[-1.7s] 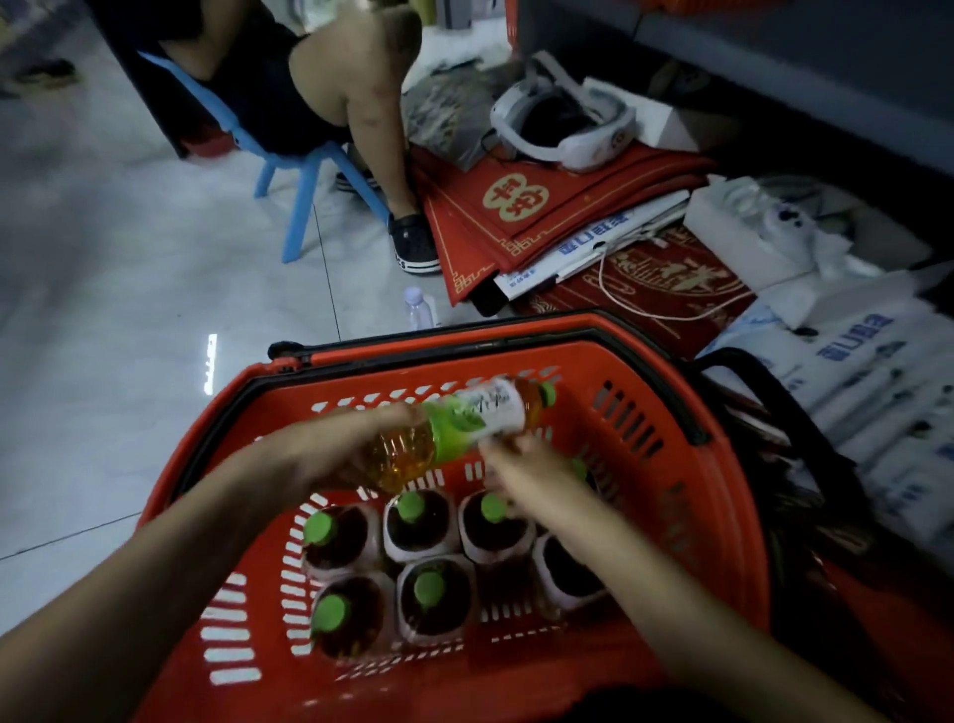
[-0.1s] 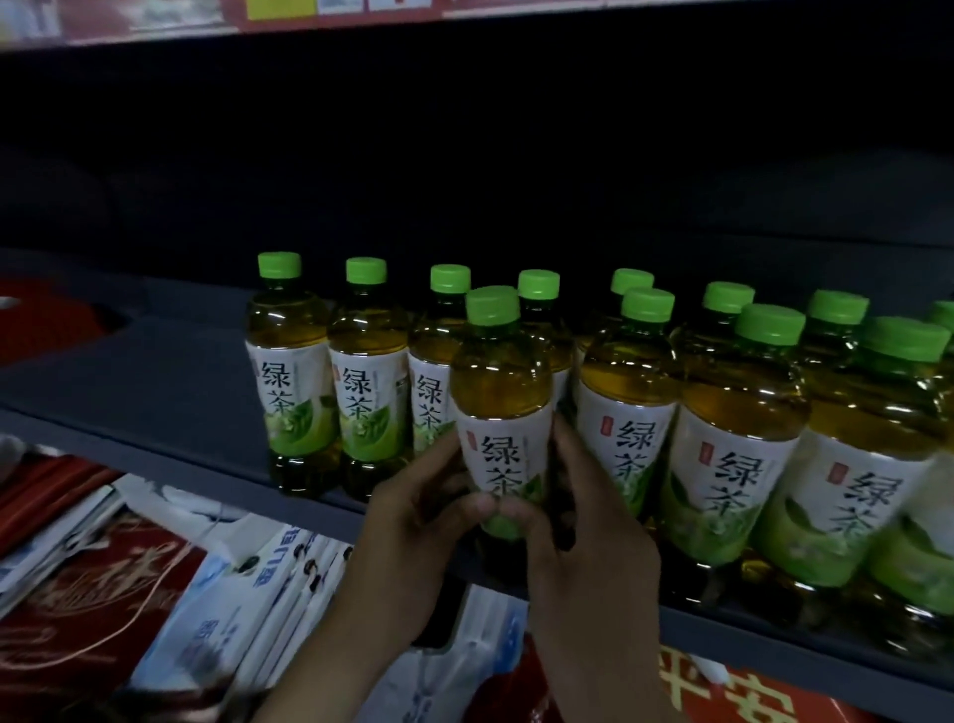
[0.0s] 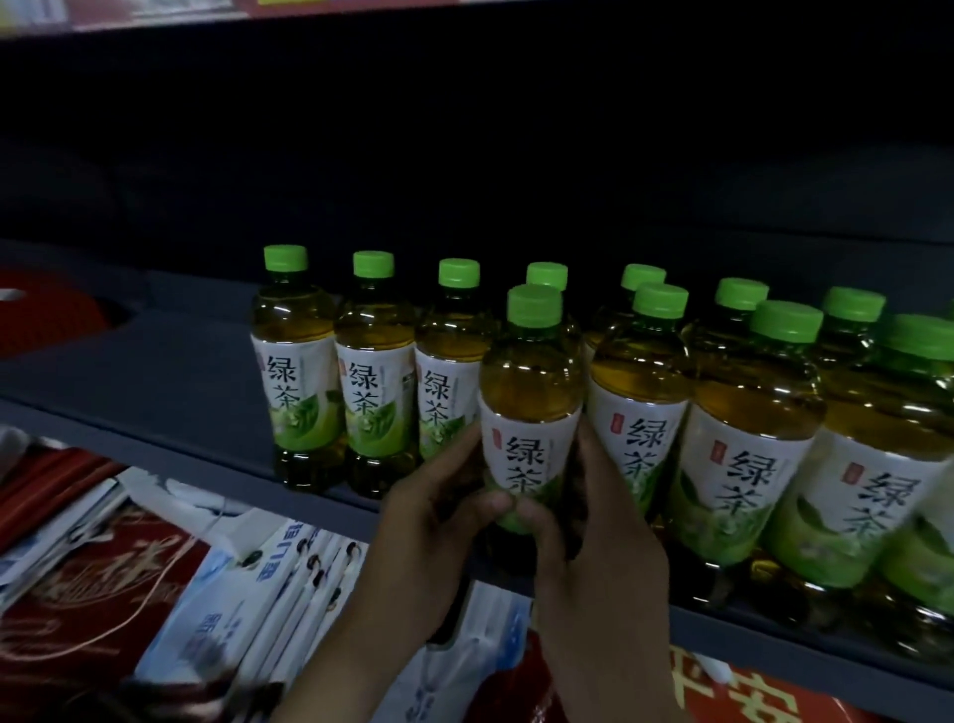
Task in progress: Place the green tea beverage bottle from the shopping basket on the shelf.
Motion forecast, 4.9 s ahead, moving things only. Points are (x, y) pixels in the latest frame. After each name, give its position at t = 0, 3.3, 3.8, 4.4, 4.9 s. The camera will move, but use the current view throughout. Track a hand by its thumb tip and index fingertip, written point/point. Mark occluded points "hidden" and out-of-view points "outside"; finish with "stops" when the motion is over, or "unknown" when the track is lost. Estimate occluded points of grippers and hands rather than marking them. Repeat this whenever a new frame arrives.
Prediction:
small green tea bottle: (298, 370) (455, 389) stops

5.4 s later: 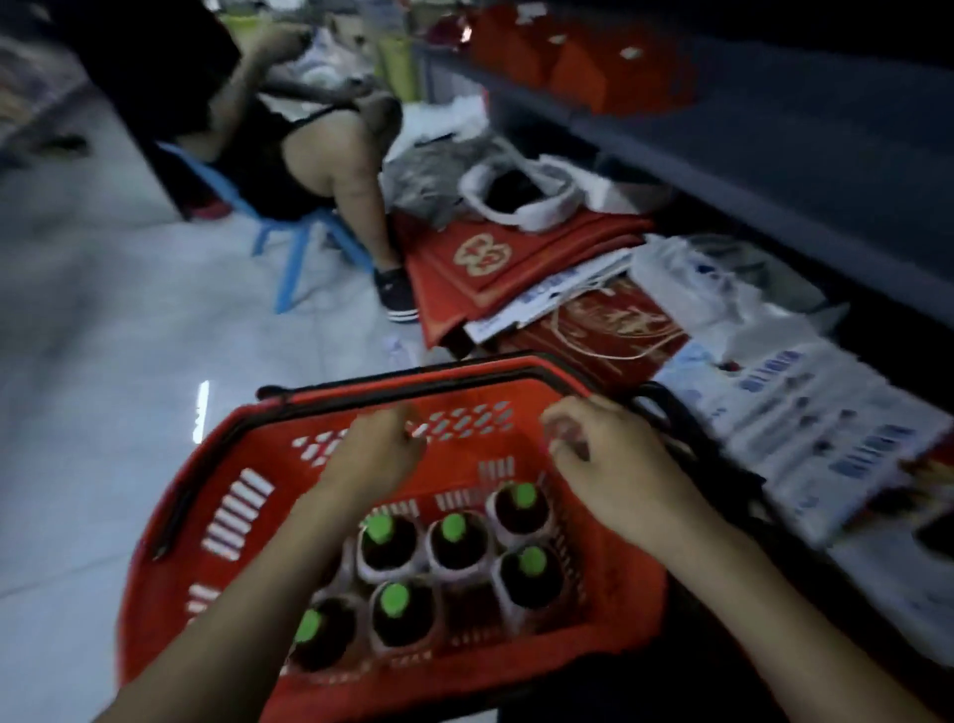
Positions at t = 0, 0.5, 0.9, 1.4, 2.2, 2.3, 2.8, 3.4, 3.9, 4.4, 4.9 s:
large green tea bottle: (532, 584) (515, 584) (505, 484) hidden hidden hidden hidden hidden hidden hidden hidden
left hand: (418, 441)/(420, 421) (465, 579)/(475, 554) (514, 544)/(491, 424) unknown
right hand: (553, 442)/(536, 423) (524, 572)/(515, 565) (500, 456)/(503, 440) unknown

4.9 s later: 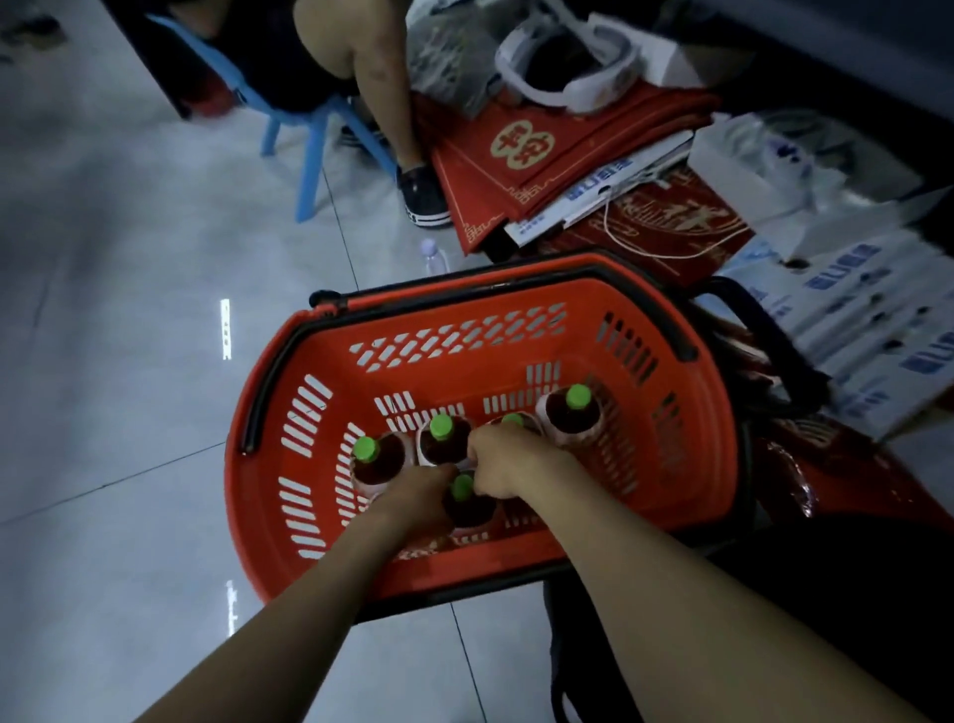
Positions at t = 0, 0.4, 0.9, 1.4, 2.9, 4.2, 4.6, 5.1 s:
large green tea bottle: (468, 507) (460, 495) (485, 491) (621, 384) hidden hidden hidden hidden
left hand: (452, 519)/(457, 483) (459, 507)/(458, 473) (477, 530)/(482, 460) (616, 405)/(584, 321) unknown
right hand: (478, 479)/(476, 467) (473, 501)/(451, 469) (489, 494)/(481, 468) (641, 309)/(655, 266) unknown

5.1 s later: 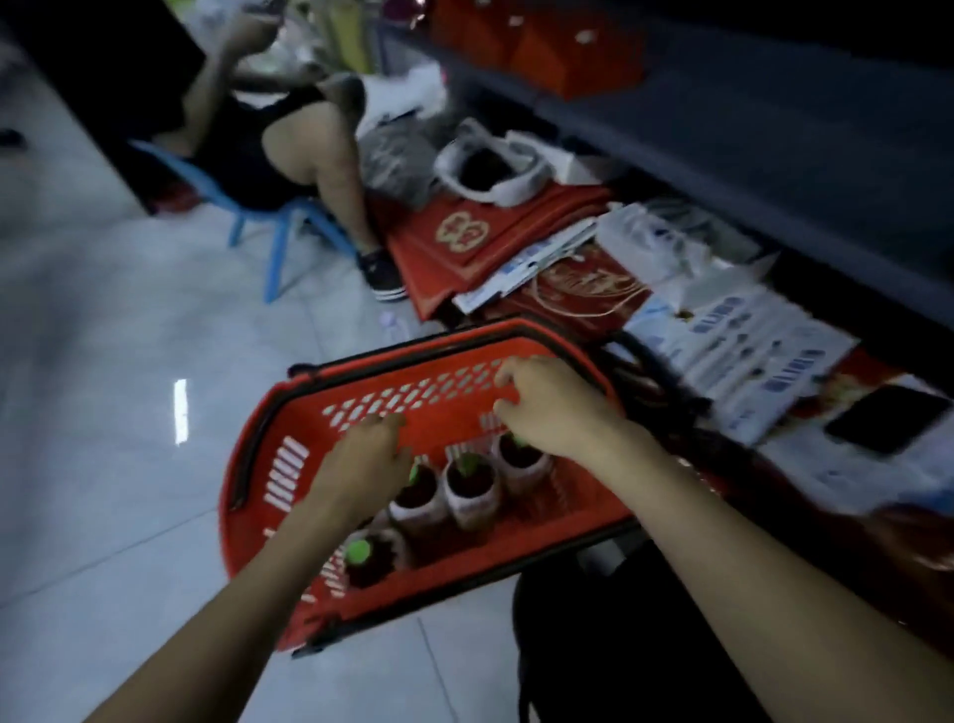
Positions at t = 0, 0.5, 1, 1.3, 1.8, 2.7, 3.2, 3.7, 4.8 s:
large green tea bottle: (373, 559) (379, 557) (399, 542) (434, 506) (456, 454) hidden hidden hidden hidden
left hand: (405, 453)/(402, 434) (367, 576)/(379, 530) (400, 530)/(400, 512) (426, 485)/(422, 478) (435, 474)/(426, 402) unknown
right hand: (495, 400)/(497, 387) (451, 537)/(461, 539) (478, 526)/(477, 510) (473, 554)/(455, 467) (458, 490)/(457, 422) unknown

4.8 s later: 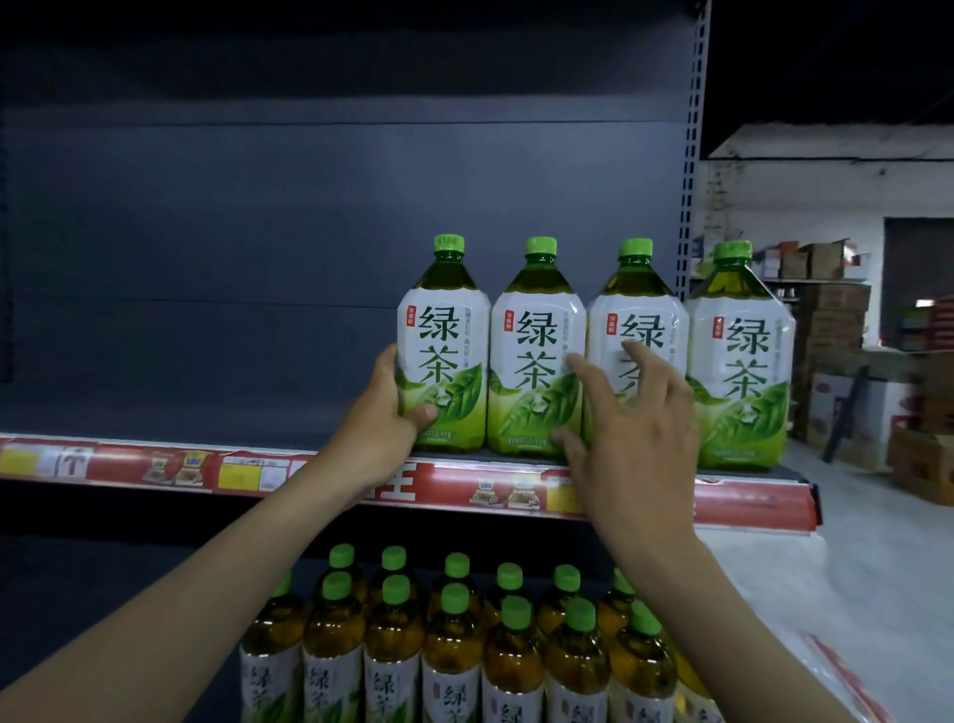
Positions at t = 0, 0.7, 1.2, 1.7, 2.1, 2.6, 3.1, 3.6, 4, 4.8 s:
large green tea bottle: hidden hidden hidden hidden hidden hidden hidden outside outside (288, 352)
left hand: (434, 402)/(412, 337) (140, 671)/(157, 572) unknown
right hand: (557, 439)/(577, 365) (259, 621)/(268, 572) unknown

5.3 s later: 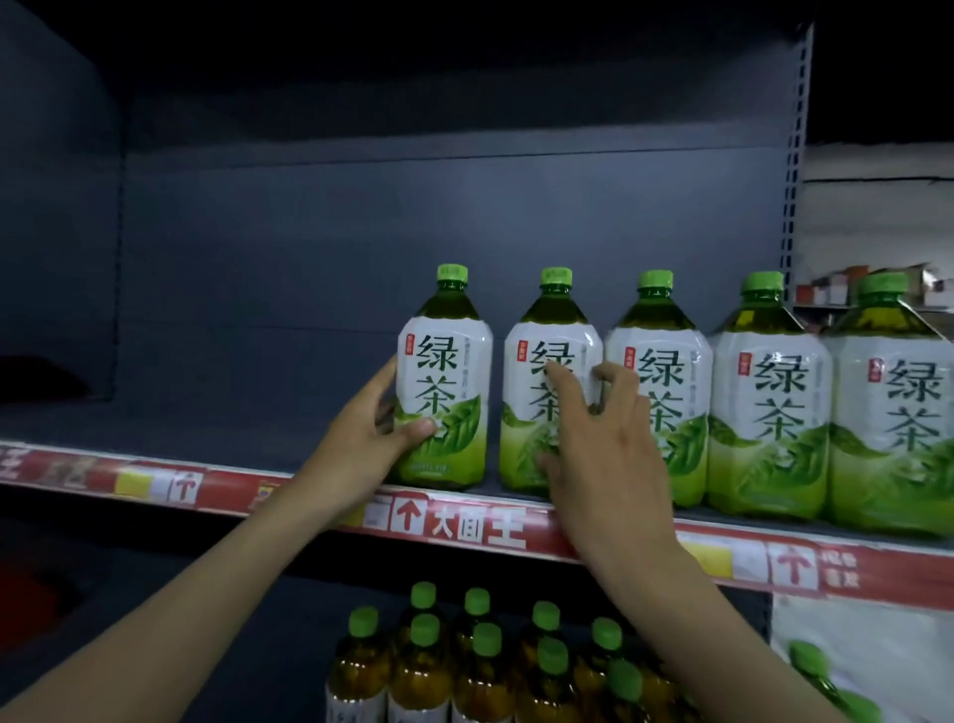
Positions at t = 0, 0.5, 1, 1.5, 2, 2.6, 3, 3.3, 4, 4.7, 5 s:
large green tea bottle: (443, 383) (457, 382) hidden hidden hidden hidden hidden hidden (474, 380) stops
large green tea bottle: hidden hidden hidden hidden hidden hidden hidden hidden (397, 561) outside (852, 422)
left hand: (431, 424)/(419, 352) (443, 425)/(433, 362) outside/(212, 616) unknown
right hand: (561, 466)/(557, 365) (558, 464)/(558, 377) (236, 675)/(259, 605) outside unknown

